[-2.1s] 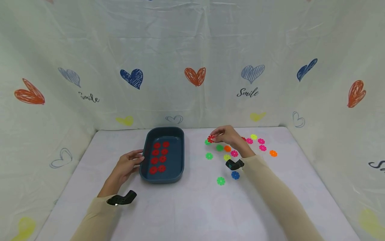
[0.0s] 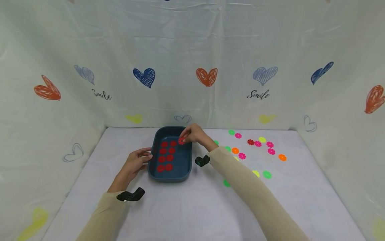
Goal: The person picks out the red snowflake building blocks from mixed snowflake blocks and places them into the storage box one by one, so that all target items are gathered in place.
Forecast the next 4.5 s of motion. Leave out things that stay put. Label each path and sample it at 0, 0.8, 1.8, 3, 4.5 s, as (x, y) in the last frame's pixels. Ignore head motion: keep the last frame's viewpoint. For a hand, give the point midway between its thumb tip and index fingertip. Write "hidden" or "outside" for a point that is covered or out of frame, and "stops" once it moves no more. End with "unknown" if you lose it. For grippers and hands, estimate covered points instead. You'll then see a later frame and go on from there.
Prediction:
right hand: (180, 140) (174, 140) (175, 144) (176, 143) (208, 137)

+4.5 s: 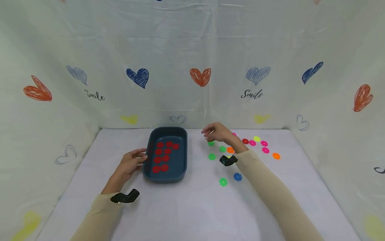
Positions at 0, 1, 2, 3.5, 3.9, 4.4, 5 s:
red snowflake block: (245, 141) (245, 141) (245, 141) (242, 144) (241, 144) (242, 146) (225, 141)
right hand: (203, 136) (236, 137) (248, 140) (241, 144) (240, 144) (242, 146) (226, 139)

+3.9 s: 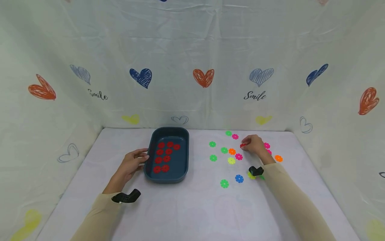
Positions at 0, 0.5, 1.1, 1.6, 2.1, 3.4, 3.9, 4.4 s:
red snowflake block: (243, 146) (244, 148) (228, 142) (206, 142) (186, 143) (172, 149) (173, 151) (174, 151)
right hand: (242, 146) (245, 147) (228, 141) (206, 141) (185, 142) (170, 150) stops

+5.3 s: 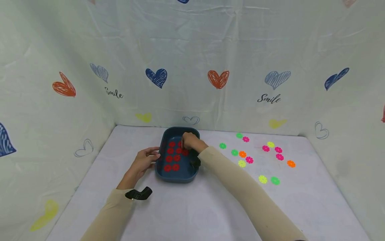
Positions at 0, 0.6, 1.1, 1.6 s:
right hand: (183, 149) (185, 146) (191, 146) (204, 146)

